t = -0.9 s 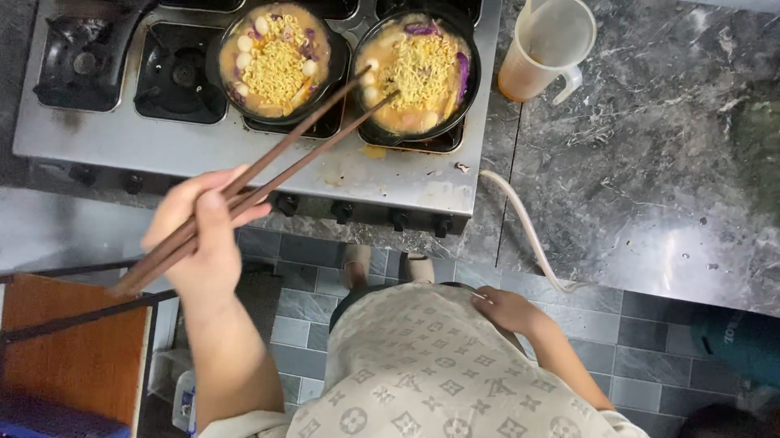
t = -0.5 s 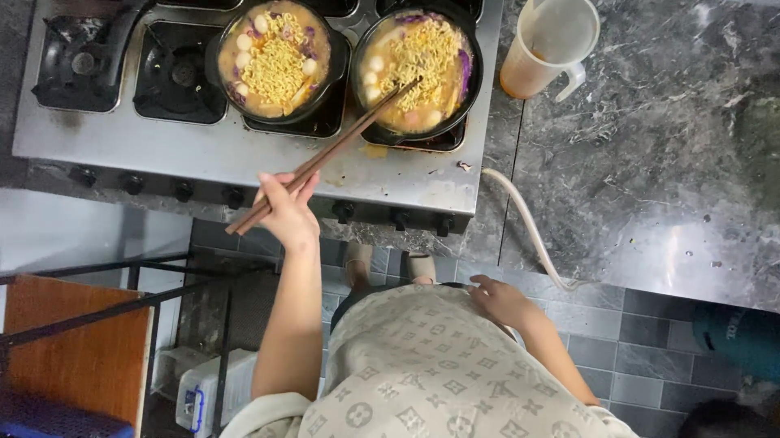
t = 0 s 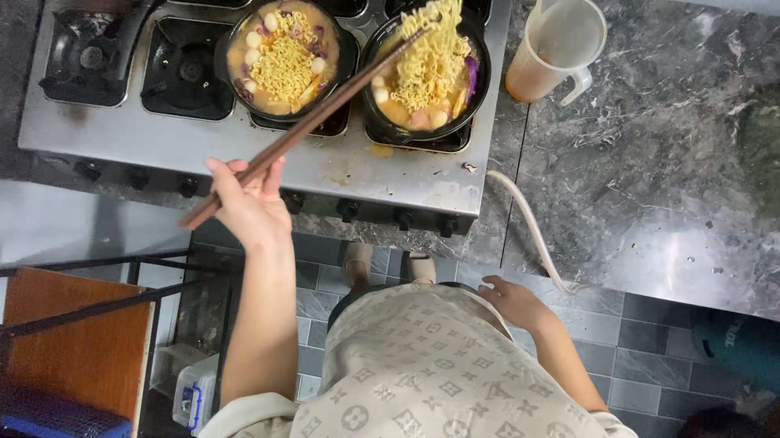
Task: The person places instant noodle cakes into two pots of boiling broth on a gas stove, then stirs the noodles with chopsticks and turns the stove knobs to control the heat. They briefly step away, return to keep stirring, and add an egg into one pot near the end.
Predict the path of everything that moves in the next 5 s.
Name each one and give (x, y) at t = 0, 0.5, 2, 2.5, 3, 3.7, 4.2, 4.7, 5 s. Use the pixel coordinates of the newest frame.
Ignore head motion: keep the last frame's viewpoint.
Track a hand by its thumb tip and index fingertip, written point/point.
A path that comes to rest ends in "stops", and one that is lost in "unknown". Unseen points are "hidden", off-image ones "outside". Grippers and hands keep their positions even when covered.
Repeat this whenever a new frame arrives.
long brown wooden chopsticks: (302, 130) (375, 161) (194, 154) (199, 124) (114, 115) (138, 135) (145, 135) (173, 122) (164, 123)
yellow instant noodles: (430, 51) (432, 63) (414, 67) stops
yellow instant noodles: (285, 66) (285, 66) (282, 67) (301, 72) (263, 62) (286, 62) (289, 61) (290, 64) (278, 65)
left hand: (209, 166)/(237, 167) (345, 204)/(353, 201) (159, 155)/(185, 157) (114, 150)/(141, 155) (40, 101)/(80, 115) (71, 134)/(107, 144) (79, 137)/(114, 145) (76, 150)/(114, 153) (53, 163)/(92, 166)
right hand: (482, 289)/(484, 282) (469, 287)/(471, 280) (318, 227)/(327, 244) (397, 290)/(391, 292) (378, 282)/(377, 282) (382, 284)/(382, 285) (381, 285)/(385, 283) (371, 235)/(372, 226) (285, 75)/(293, 56)

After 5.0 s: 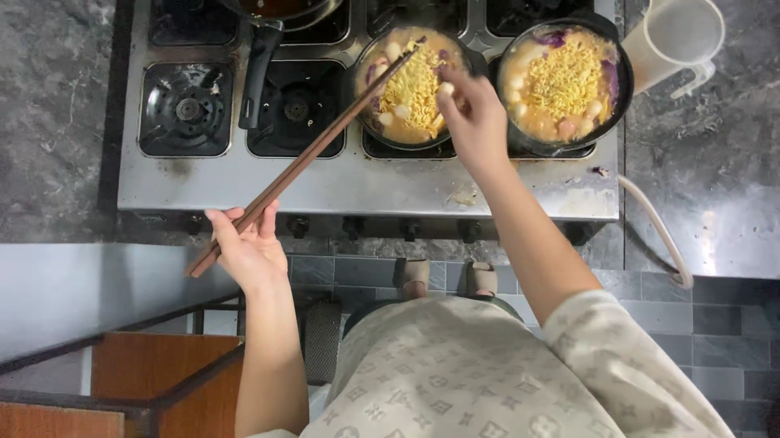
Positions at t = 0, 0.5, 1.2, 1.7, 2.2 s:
long brown wooden chopsticks: (305, 159) (294, 167) (251, 193) (330, 209) (499, 185)
yellow instant noodles: (414, 89) (397, 84) (420, 91) stops
left hand: (207, 215)/(239, 213) (201, 221)/(233, 218) (186, 200)/(215, 203) (303, 227)/(321, 226) (474, 209)/(484, 208)
right hand: (441, 99)/(446, 79) (406, 65)/(410, 60) (479, 87)/(479, 68) (543, 271)/(556, 297) (575, 310)/(592, 330)

